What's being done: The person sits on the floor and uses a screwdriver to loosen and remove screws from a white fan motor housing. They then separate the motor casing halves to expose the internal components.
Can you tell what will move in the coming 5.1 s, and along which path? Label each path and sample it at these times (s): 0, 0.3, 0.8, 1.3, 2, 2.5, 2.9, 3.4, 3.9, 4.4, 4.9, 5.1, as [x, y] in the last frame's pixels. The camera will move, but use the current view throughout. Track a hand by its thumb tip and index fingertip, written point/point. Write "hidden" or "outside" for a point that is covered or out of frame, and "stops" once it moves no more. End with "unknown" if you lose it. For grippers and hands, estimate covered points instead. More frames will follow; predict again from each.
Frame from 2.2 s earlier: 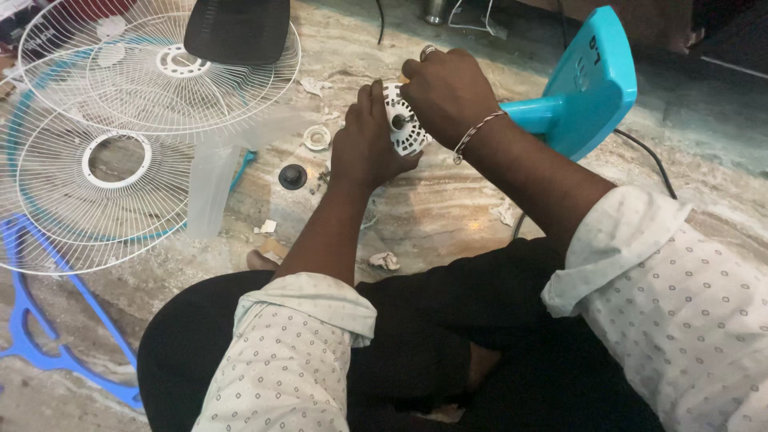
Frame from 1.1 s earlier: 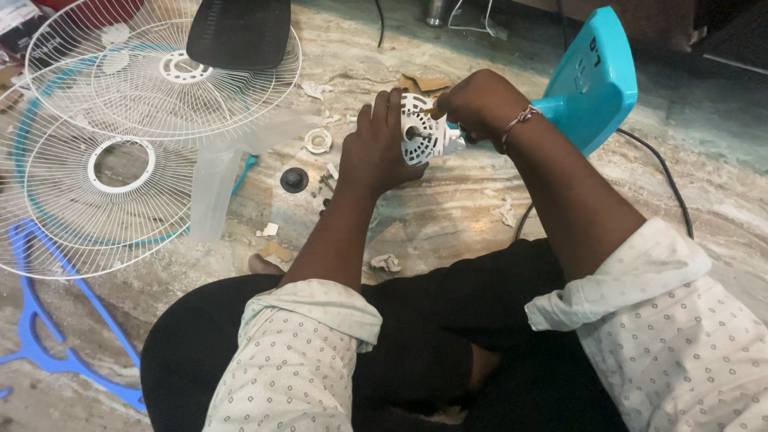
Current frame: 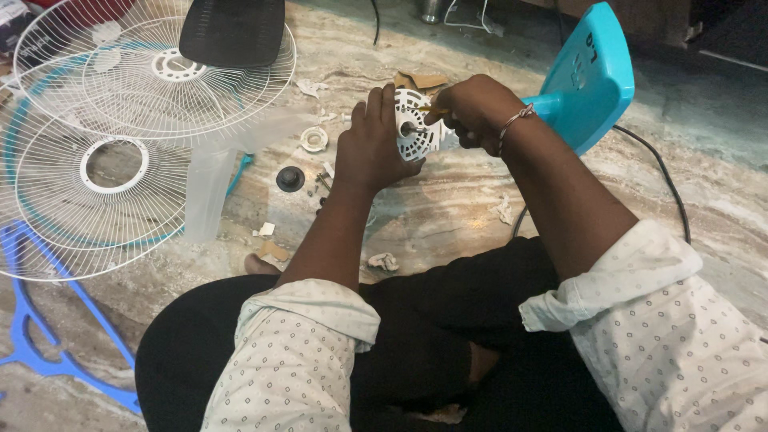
yellow-handled screwdriver: [430, 109] [431, 111] [431, 112] [429, 112] [429, 111] [428, 112] [428, 112] [417, 102] [409, 85] [418, 102] stops
right hand: [429, 112]/[435, 120] [437, 105]/[427, 120] [441, 105]/[430, 120] [433, 107]/[424, 120] [439, 102]/[420, 120] [439, 103]/[423, 120] [439, 103]/[423, 120] [421, 101]/[431, 106] [421, 101]/[416, 97] [419, 105]/[429, 104] [421, 101]/[409, 100] [419, 103]/[418, 100]

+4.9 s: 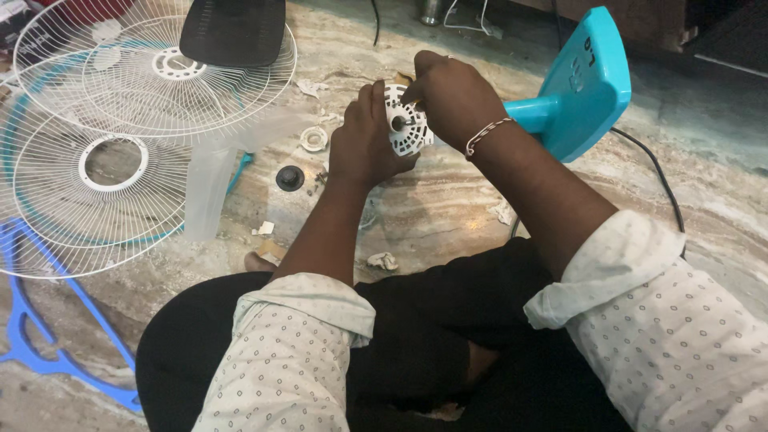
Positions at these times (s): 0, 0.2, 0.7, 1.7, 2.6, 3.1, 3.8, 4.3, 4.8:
yellow-handled screwdriver: [415, 102] [418, 100] [424, 93] [435, 80] [436, 76] [423, 77] [419, 65] [412, 70] [412, 67]
right hand: [421, 101]/[409, 100] [419, 104]/[418, 101] [412, 100]/[429, 86] [420, 74]/[430, 69] [421, 72]/[433, 70] [408, 83]/[413, 65] [409, 72]/[419, 43] [393, 86]/[403, 57] [417, 73]/[405, 28]

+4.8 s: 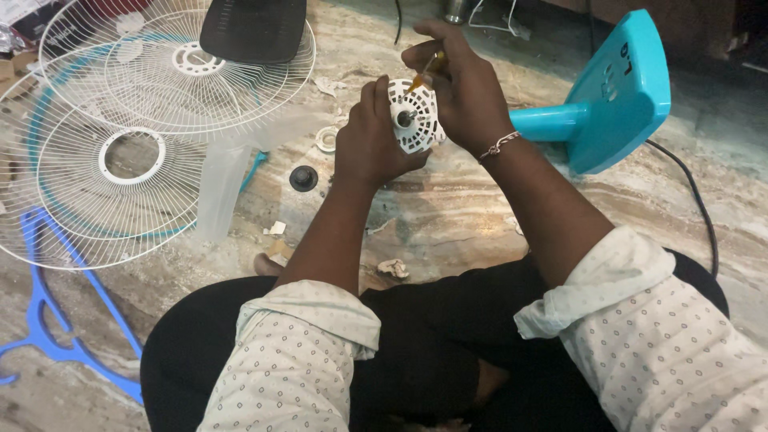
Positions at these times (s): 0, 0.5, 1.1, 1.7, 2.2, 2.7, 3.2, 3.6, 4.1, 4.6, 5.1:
yellow-handled screwdriver: [427, 70] [430, 66] [423, 63] [409, 61] [425, 60] [408, 58] [407, 68] [420, 59] [423, 64] [418, 64] [412, 64]
right hand: [432, 76]/[422, 29] [428, 76]/[438, 14] [409, 61]/[416, 36] [418, 68]/[396, 34] [424, 68]/[424, 18] [394, 68]/[390, 35] [409, 85]/[397, 58] [412, 67]/[415, 37] [407, 83]/[413, 43] [404, 84]/[410, 39] [414, 75]/[398, 32]

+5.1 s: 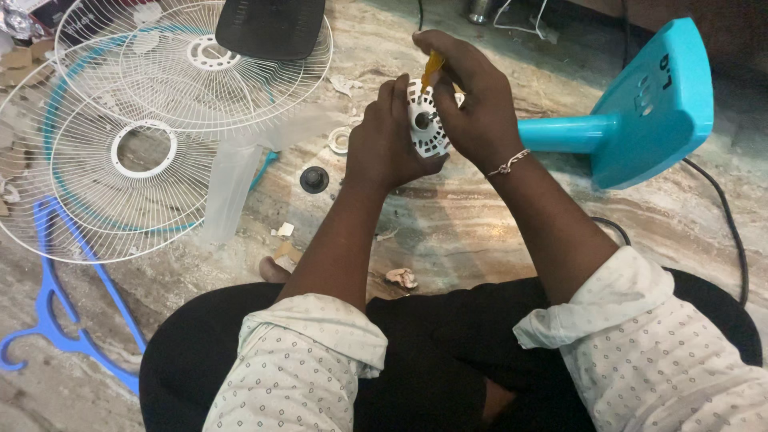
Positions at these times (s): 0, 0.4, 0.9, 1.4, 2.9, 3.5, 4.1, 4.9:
yellow-handled screwdriver: [432, 67] [434, 68] [432, 67] [436, 73] [434, 68] [473, 60] [473, 99] [472, 101]
left hand: [441, 162]/[401, 77] [442, 159]/[400, 74] [440, 159]/[400, 75] [442, 156]/[400, 73] [443, 156]/[397, 69] [443, 158]/[396, 70] [418, 113]/[416, 88] [409, 95]/[413, 88]
right hand: [433, 78]/[419, 34] [442, 67]/[426, 40] [438, 78]/[421, 39] [434, 79]/[434, 51] [431, 76]/[425, 43] [465, 60]/[473, 16] [456, 99]/[463, 84] [449, 102]/[457, 89]

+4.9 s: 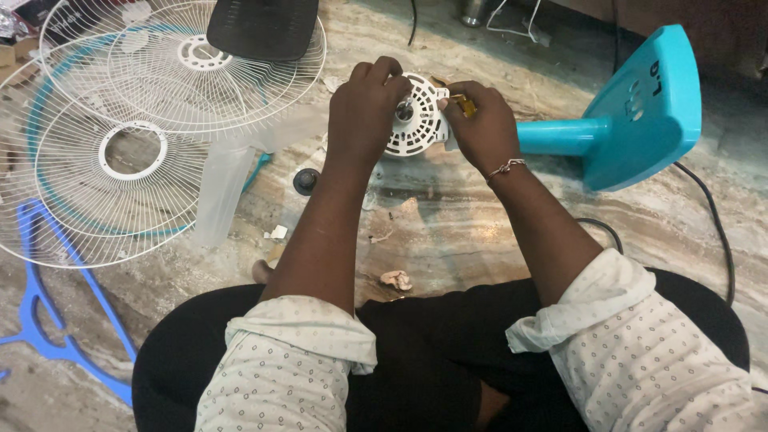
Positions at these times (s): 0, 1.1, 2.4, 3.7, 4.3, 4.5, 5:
yellow-handled screwdriver: [464, 103] [463, 103] [460, 107] [454, 94] [448, 76] stops
small metal screw: [404, 103] [372, 75] hidden hidden hidden hidden hidden
left hand: [401, 98]/[406, 91] [368, 79]/[357, 79] [377, 215]/[369, 213] [427, 136]/[392, 72] [430, 137]/[409, 85] stops
right hand: [441, 104]/[450, 91] [443, 104]/[453, 93] [438, 107]/[447, 96] [452, 104]/[455, 81] [434, 76]/[449, 52] [439, 81]/[452, 59] [437, 82]/[449, 61]

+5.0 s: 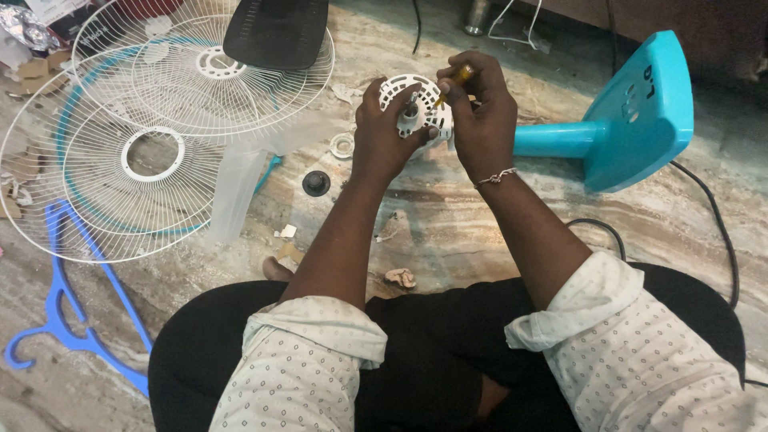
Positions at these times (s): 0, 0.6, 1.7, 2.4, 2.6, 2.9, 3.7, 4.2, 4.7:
yellow-handled screwdriver: [456, 80] [446, 78] [442, 78] [433, 85] [438, 82] [454, 77] [445, 82] [449, 73] [443, 78]
right hand: [442, 84]/[454, 63] [439, 88]/[434, 58] [423, 87]/[432, 49] [437, 95]/[423, 60] [440, 90]/[428, 59] [435, 83]/[447, 49] [430, 95]/[438, 46] [441, 84]/[447, 23] [438, 86]/[437, 36]

